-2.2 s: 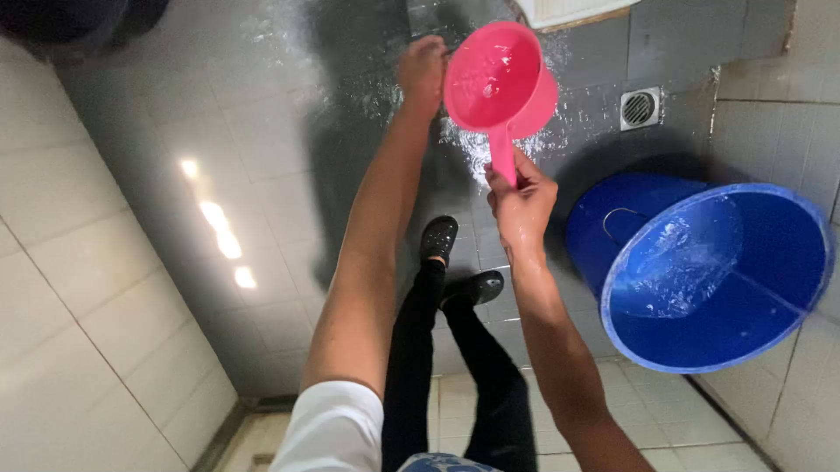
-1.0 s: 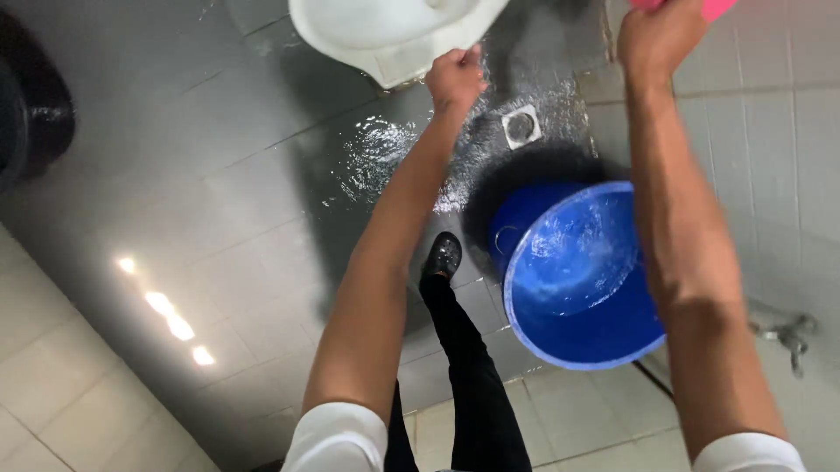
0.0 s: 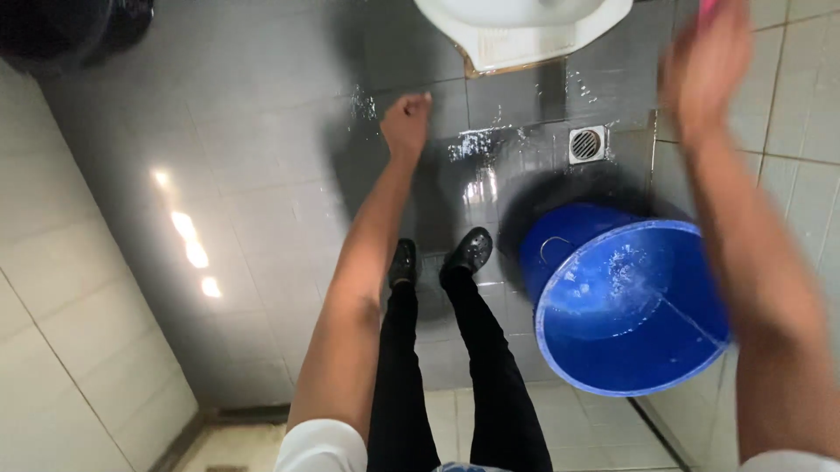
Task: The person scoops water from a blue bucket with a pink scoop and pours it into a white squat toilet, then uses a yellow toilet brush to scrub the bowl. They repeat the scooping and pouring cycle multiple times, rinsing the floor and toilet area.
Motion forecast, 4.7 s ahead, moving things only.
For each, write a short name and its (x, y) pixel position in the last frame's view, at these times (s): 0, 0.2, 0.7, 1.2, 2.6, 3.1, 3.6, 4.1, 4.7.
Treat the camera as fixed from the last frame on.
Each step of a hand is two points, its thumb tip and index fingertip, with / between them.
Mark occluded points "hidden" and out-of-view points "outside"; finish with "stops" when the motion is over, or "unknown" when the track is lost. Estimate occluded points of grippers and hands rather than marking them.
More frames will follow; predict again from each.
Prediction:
pink plastic water scoop: (707, 8) (727, 223) (553, 337) (561, 320) (553, 170) (596, 179) (546, 58) (725, 26) (564, 333)
left hand: (426, 97)/(422, 98) (432, 143)/(426, 149) (458, 261)/(451, 266) (448, 307)/(452, 303) (514, 184)/(509, 176) (628, 252)/(620, 256) (624, 191)/(606, 152) (732, 176)/(766, 110) (561, 403)/(563, 378)
right hand: (698, 82)/(738, 38) (647, 279)/(679, 264) (549, 334)/(556, 333) (546, 401)/(542, 401) (547, 289)/(571, 265) (612, 296)/(610, 281) (601, 135)/(612, 122) (769, 171)/(707, 135) (579, 363)/(572, 362)

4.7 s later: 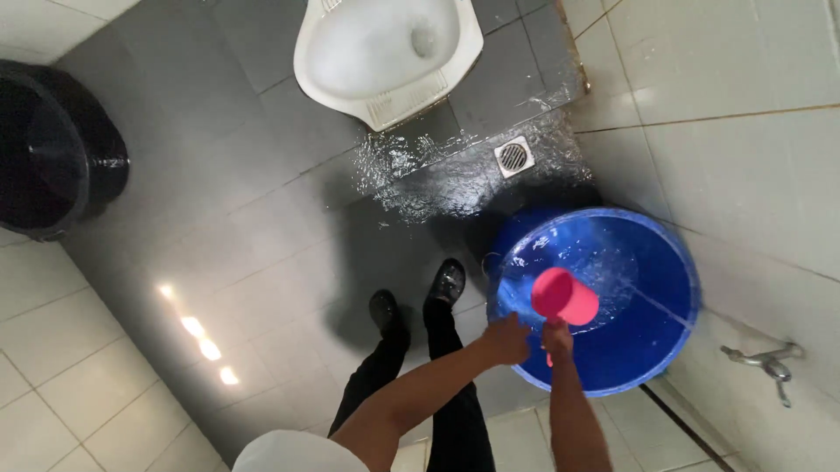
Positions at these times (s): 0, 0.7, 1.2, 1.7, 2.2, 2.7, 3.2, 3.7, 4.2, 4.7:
pink plastic water scoop: (564, 298) (535, 259) (572, 120) (478, 113) (521, 172) (527, 295) (549, 148) stops
left hand: (529, 345)/(529, 323) (469, 243)/(468, 250) (525, 69)/(528, 68) (445, 106)/(449, 103) (495, 171)/(504, 163) (468, 220)/(464, 220) (380, 148)/(382, 142) outside outside outside
right hand: (552, 308)/(547, 311) (512, 293)/(512, 290) (533, 151)/(533, 148) (448, 170)/(453, 151) (461, 228)/(484, 206) (507, 280)/(524, 293) (463, 193)/(465, 187) outside outside outside

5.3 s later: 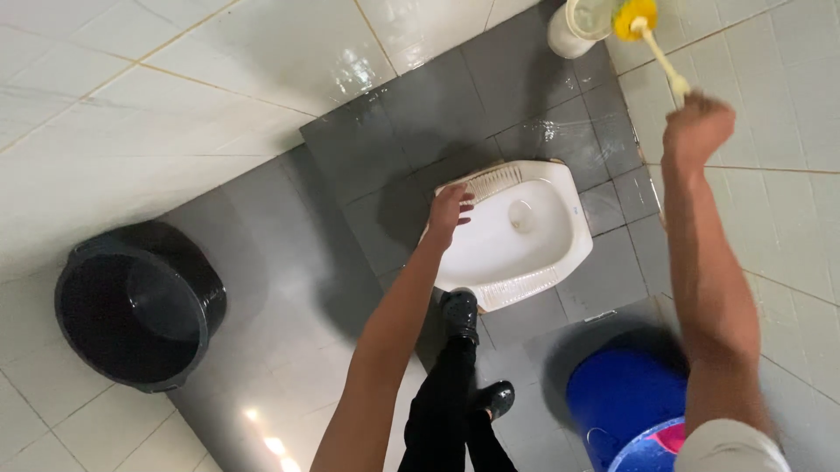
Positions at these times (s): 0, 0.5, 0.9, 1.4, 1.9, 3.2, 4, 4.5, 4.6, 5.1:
yellow toilet brush: (643, 29) (623, 96) (592, 244) (512, 295) (504, 289) (518, 295) (558, 271) (553, 266) (547, 268) (547, 261)
left hand: (461, 188)/(467, 188) (462, 240)/(467, 236) (497, 321)/(502, 314) (503, 374)/(508, 368) (496, 335)/(498, 334) (493, 341)/(488, 333) (519, 350)/(517, 347) (490, 329)/(487, 326) (491, 330)/(487, 327) (477, 358)/(475, 355)
right hand: (691, 103)/(678, 113) (633, 157)/(623, 159) (603, 315)/(602, 315) (537, 328)/(539, 317) (526, 330)/(531, 321) (546, 343)/(548, 317) (567, 296)/(570, 295) (569, 300)/(575, 297) (562, 297)/(566, 294) (569, 277)/(569, 278)

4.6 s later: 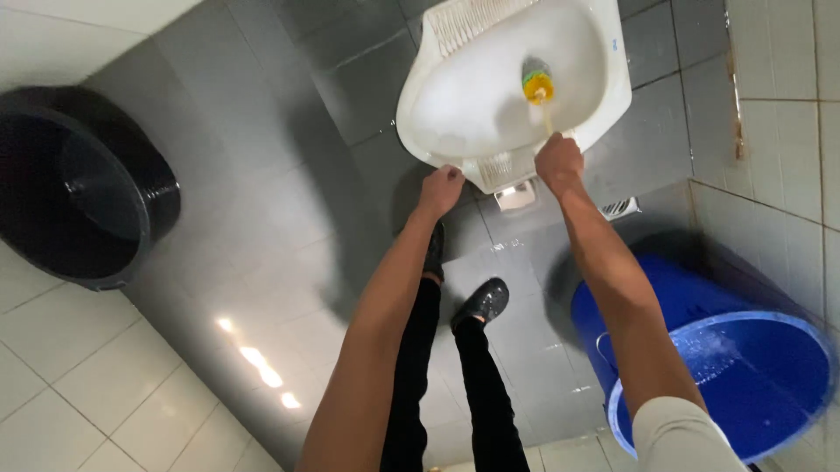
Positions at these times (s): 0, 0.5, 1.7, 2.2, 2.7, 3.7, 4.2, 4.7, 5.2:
yellow toilet brush: (541, 94) (542, 79) (590, 100) (588, 48) (523, 24) (488, 58) (565, 140) (587, 135) (538, 188)
left hand: (460, 173)/(456, 172) (441, 211)/(439, 209) (410, 229)/(411, 225) (401, 237)/(401, 233) (394, 231)/(400, 227) (416, 216)/(415, 213) (429, 243)/(430, 237) (447, 252)/(447, 248) (448, 266)/(449, 264)
right hand: (554, 139)/(560, 137) (567, 107)/(566, 112) (634, 129)/(639, 127) (650, 43)/(659, 42) (541, 25)/(551, 25) (563, 38)/(569, 42) (582, 203)/(587, 204) (602, 197)/(604, 197) (591, 273)/(597, 271)

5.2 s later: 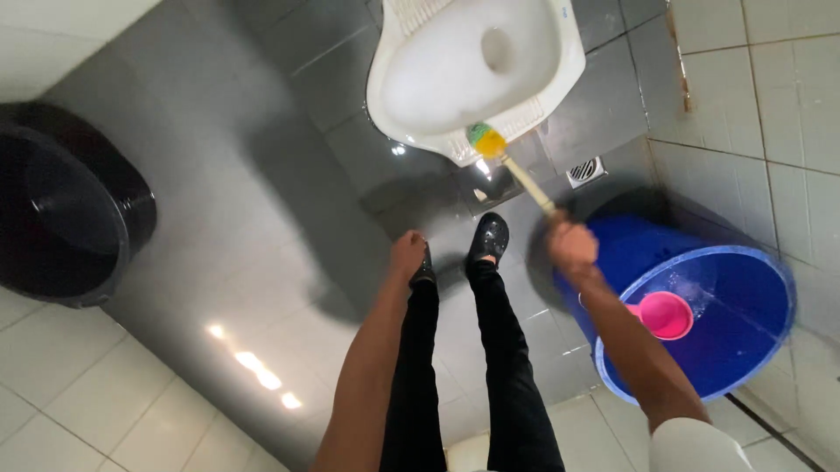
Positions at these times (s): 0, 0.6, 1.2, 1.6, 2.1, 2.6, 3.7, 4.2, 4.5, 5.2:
yellow toilet brush: (496, 149) (405, 96) (423, 81) (484, 113) (504, 89) (432, 76) hidden hidden hidden hidden
left hand: (421, 236)/(422, 234) (423, 145)/(420, 140) (418, 137)/(415, 135) (425, 155)/(422, 155) (424, 184)/(422, 182) (431, 180)/(428, 175) (383, 110)/(381, 109) outside outside (546, 109)/(542, 68)
right hand: (554, 223)/(560, 221) (472, 143)/(467, 125) (448, 124)/(452, 123) (516, 169)/(519, 150) (515, 142)/(521, 125) (478, 125)/(475, 99) unknown

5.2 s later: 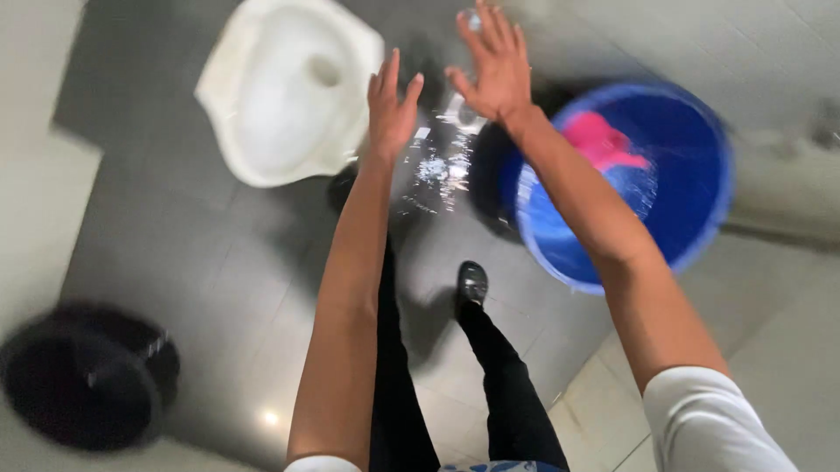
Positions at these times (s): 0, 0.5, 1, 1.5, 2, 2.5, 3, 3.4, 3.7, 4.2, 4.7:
pink plastic water scoop: (597, 142) (597, 142) (597, 142) (597, 142) (597, 142) (597, 142) (621, 243) (589, 240) (538, 237) (352, 108) hidden
left hand: (418, 82)/(394, 53) (659, 181)/(661, 140) (700, 168)/(681, 137) (738, 253)/(708, 230) (695, 285)/(660, 257) (597, 294)/(588, 281) (592, 281)/(592, 271) (564, 276)/(564, 268) (450, 234)/(458, 231) (281, 128)/(285, 125) (296, 115)/(303, 113)
right hand: (452, 78)/(464, 20) (681, 192)/(732, 163) (797, 223)/(783, 203) (760, 283)/(781, 281) (750, 307)/(736, 295) (641, 293)/(636, 296) (610, 261)/(609, 266) (600, 266)/(594, 282) (540, 324)/(536, 311) (332, 196)/(335, 193) unknown

